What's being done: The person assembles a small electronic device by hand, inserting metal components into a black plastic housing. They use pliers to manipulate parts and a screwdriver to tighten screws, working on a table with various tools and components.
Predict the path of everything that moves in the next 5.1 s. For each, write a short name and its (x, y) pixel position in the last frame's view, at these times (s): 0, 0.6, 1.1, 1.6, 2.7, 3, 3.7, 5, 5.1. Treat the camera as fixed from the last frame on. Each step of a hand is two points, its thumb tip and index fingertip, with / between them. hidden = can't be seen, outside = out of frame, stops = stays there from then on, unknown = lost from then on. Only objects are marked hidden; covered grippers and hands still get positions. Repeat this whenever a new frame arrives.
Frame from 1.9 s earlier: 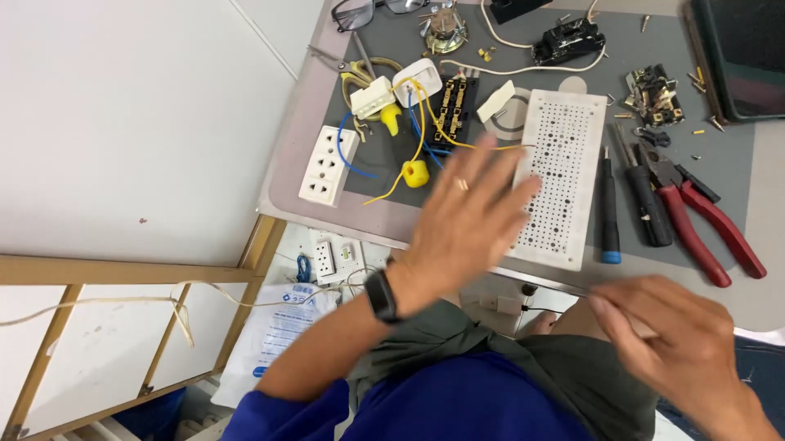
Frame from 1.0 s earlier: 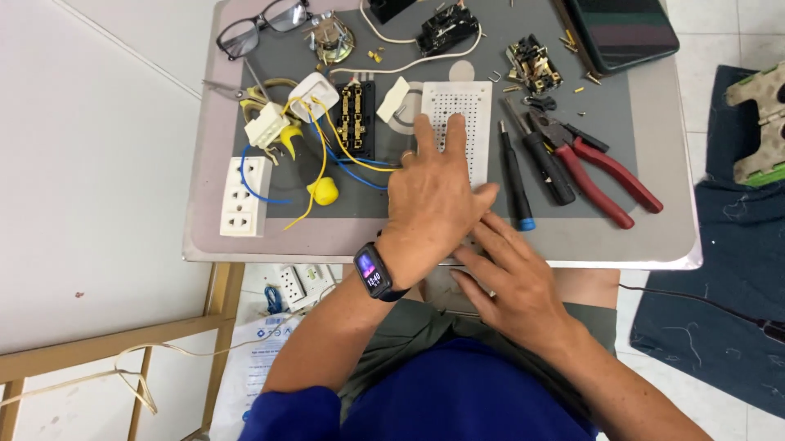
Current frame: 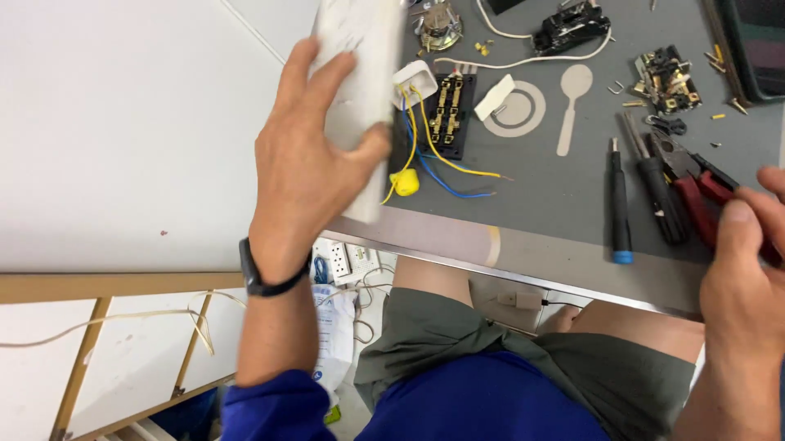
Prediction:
white perforated plastic board: (364, 98) (743, 167) stops
black screwdriver with blue cap: (619, 203) (753, 233) outside outside outside outside stops
left hand: (375, 133)/(349, 60) (595, 237)/(611, 199) (691, 133)/(663, 152) (608, 97)/(609, 105) (611, 90)/(616, 102) (609, 97)/(615, 101) (592, 32)/(583, 39) (645, 25)/(632, 32) (663, 13)/(651, 24)
right hand: (741, 210)/(735, 195) (712, 238)/(775, 216) outside outside outside outside outside outside outside

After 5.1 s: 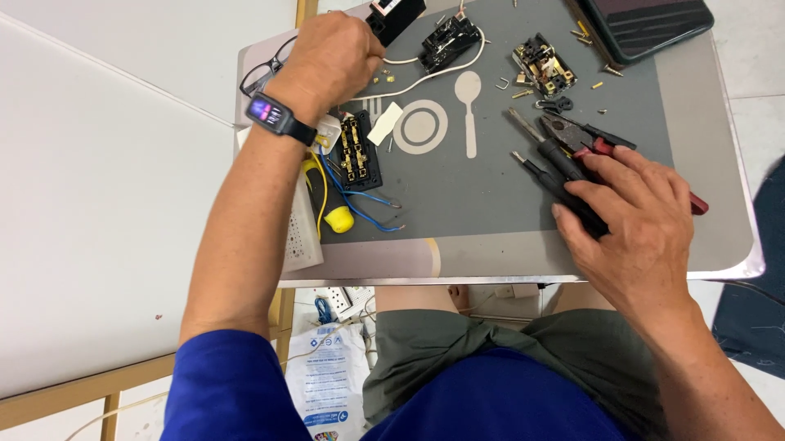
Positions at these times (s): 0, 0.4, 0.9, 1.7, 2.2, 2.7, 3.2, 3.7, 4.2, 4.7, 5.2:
black breaker housing with metal parts: (543, 66) (543, 66) (550, 70) (480, 178) (479, 190) stops
left hand: (373, 53)/(381, 61) (422, 94)/(360, 96) (513, 57)/(563, 58) (471, 202)/(481, 147) (466, 216)/(473, 166) (482, 101)/(497, 91) (480, 98)/(483, 109) (445, 55)/(450, 58) (515, 96)/(493, 86) (455, 105)/(440, 102) (533, 96)/(541, 100)

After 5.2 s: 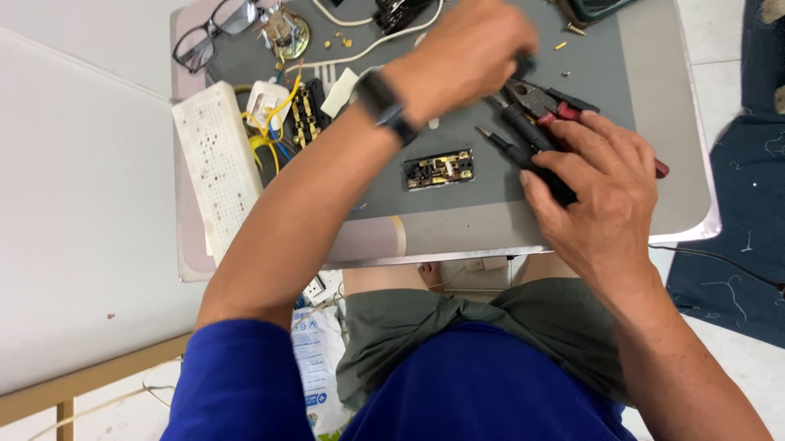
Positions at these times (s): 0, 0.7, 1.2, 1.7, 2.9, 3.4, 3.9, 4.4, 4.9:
black switch lever with white tip: (524, 64) (406, 171) (416, 164) (425, 157) (426, 150) (429, 146) (427, 149) (421, 151) (430, 140)
left hand: (494, 62)/(504, 65) (399, 180)/(403, 175) (381, 159)/(387, 168) (410, 156)/(422, 164) (415, 137)/(418, 124) (424, 126)/(431, 126) (425, 125)/(436, 118) (408, 138)/(413, 149) (427, 140)/(438, 123)
right hand: (528, 166)/(535, 158) (461, 179)/(472, 156) (436, 169)/(432, 153) (441, 171)/(435, 152) (448, 172)/(441, 131) (448, 174)/(440, 132) (449, 174)/(446, 124) (449, 174)/(442, 127) (450, 181)/(443, 125)

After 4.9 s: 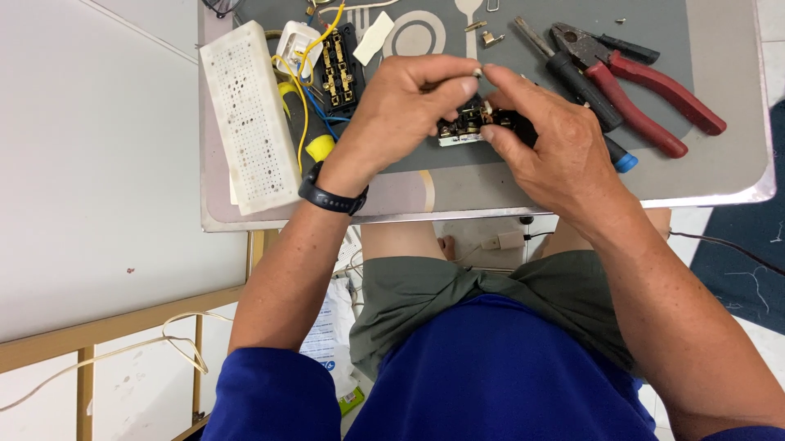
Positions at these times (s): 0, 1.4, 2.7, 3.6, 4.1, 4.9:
black switch lever with white tip: (475, 83) (461, 101) (474, 99) (463, 111) (472, 108) (474, 82)
U-shaped metal clip: (492, 5) (492, 5) (492, 5) hidden hidden (460, 110)
left hand: (472, 84)/(483, 69) (449, 99)/(457, 105) (470, 103)/(476, 100) (480, 13)/(469, 18) unknown
right hand: (490, 132)/(492, 66) (491, 130)/(490, 78) (487, 112)/(479, 83) (472, 115)/(469, 107) (478, 115)/(474, 113) (482, 85)/(485, 109)

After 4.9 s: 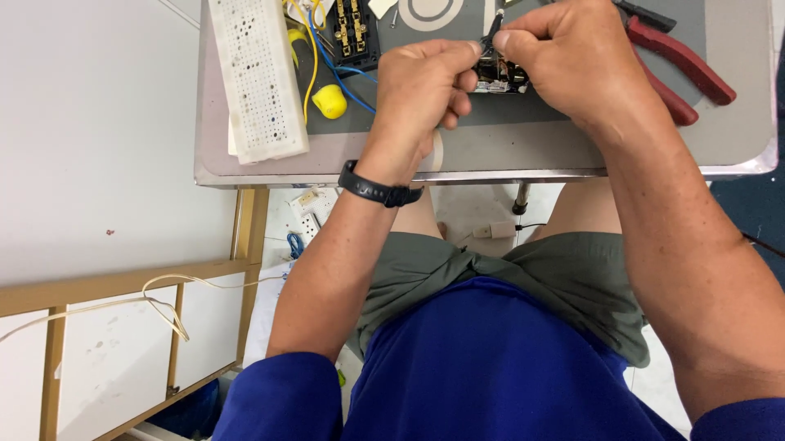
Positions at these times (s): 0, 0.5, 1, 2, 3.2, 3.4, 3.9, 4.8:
black breaker housing with metal parts: (498, 77) (500, 79) (501, 81) (482, 88) stops
black switch lever with white tip: (493, 32) (496, 35) (495, 40) (490, 55) (489, 58) (490, 58) (492, 58) (496, 62)
left hand: (477, 46)/(480, 62) (478, 47)/(478, 56) (475, 44)/(475, 48) (479, 43)/(479, 50) (464, 58)/(469, 47) (474, 45)/(474, 46) (479, 51)/(482, 46) (471, 43)/(473, 43)
right hand: (501, 35)/(502, 62) (505, 40)/(538, 79) (503, 44)/(499, 71) (495, 60)/(497, 75) (492, 65)/(492, 69) (492, 64)/(494, 77) (495, 66)/(496, 77) (503, 70)/(495, 65)

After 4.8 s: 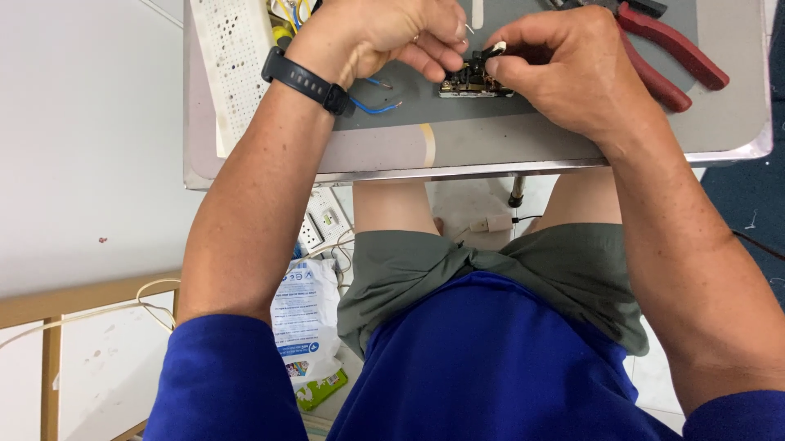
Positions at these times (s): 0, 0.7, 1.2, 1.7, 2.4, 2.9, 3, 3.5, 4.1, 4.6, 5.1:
black breaker housing with metal parts: (475, 81) (475, 81) (475, 81) (475, 81) (475, 81) (475, 81) (475, 81) (469, 91) (472, 96) stops
black switch lever with white tip: (489, 53) (489, 52) (488, 55) (485, 45) (489, 26) (486, 26) (485, 27) (472, 50) (459, 75) (462, 73) (469, 71)
U-shaped metal clip: (470, 28) (474, 44) (475, 51) (474, 43) (479, 20) hidden hidden hidden hidden hidden hidden
left hand: (463, 33)/(465, 34) (469, 37)/(476, 30) (478, 40)/(477, 26) (473, 47)/(460, 35) (475, 14)/(487, 20) (458, 27)/outside (465, 31)/outside (449, 63)/outside (431, 108)/(446, 29) (450, 93)/(446, 36) (450, 94)/(441, 35)
right hand: (496, 61)/(488, 56) (496, 54)/(484, 58) (498, 59)/(489, 65) (492, 50)/(487, 59) (494, 27)/(491, 36) (493, 21)/(481, 19) (490, 23)/(480, 23) (481, 47)/(472, 35) (471, 64)/(453, 56) (486, 67)/(481, 78) (477, 70)/(471, 56)

